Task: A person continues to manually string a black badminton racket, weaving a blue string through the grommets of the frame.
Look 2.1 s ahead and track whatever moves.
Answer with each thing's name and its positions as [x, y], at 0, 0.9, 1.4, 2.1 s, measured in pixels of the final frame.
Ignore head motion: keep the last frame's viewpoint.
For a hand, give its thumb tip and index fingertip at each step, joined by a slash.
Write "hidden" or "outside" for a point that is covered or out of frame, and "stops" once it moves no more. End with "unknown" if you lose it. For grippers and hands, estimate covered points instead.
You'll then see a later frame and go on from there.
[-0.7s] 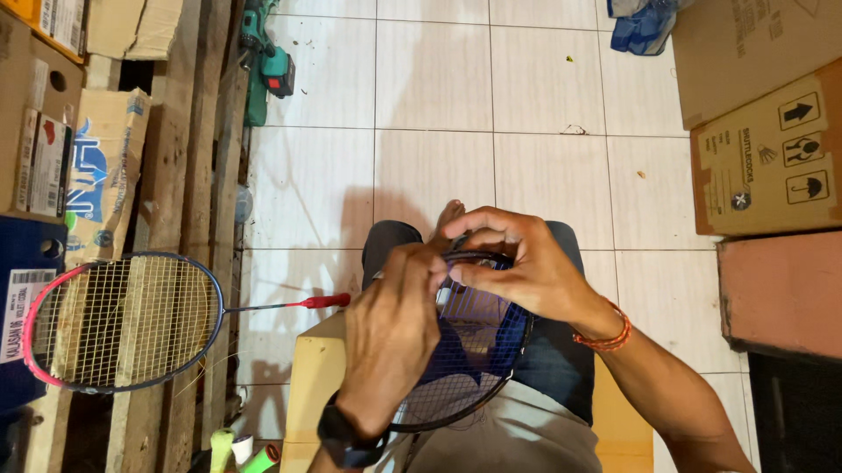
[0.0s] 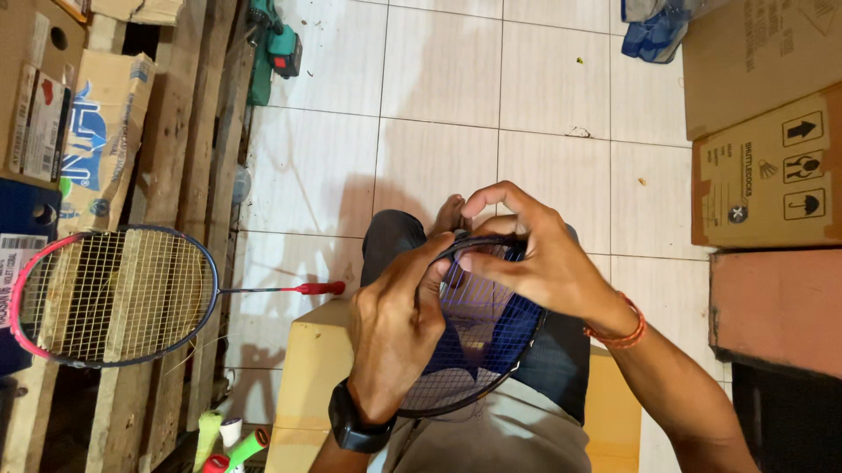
left hand: [437, 273]/[450, 245] [431, 290]/[439, 274] [441, 283]/[455, 272] [427, 269]/[433, 267]
right hand: [464, 270]/[467, 227] [456, 277]/[441, 228] [462, 279]/[439, 239] [448, 268]/[444, 265]

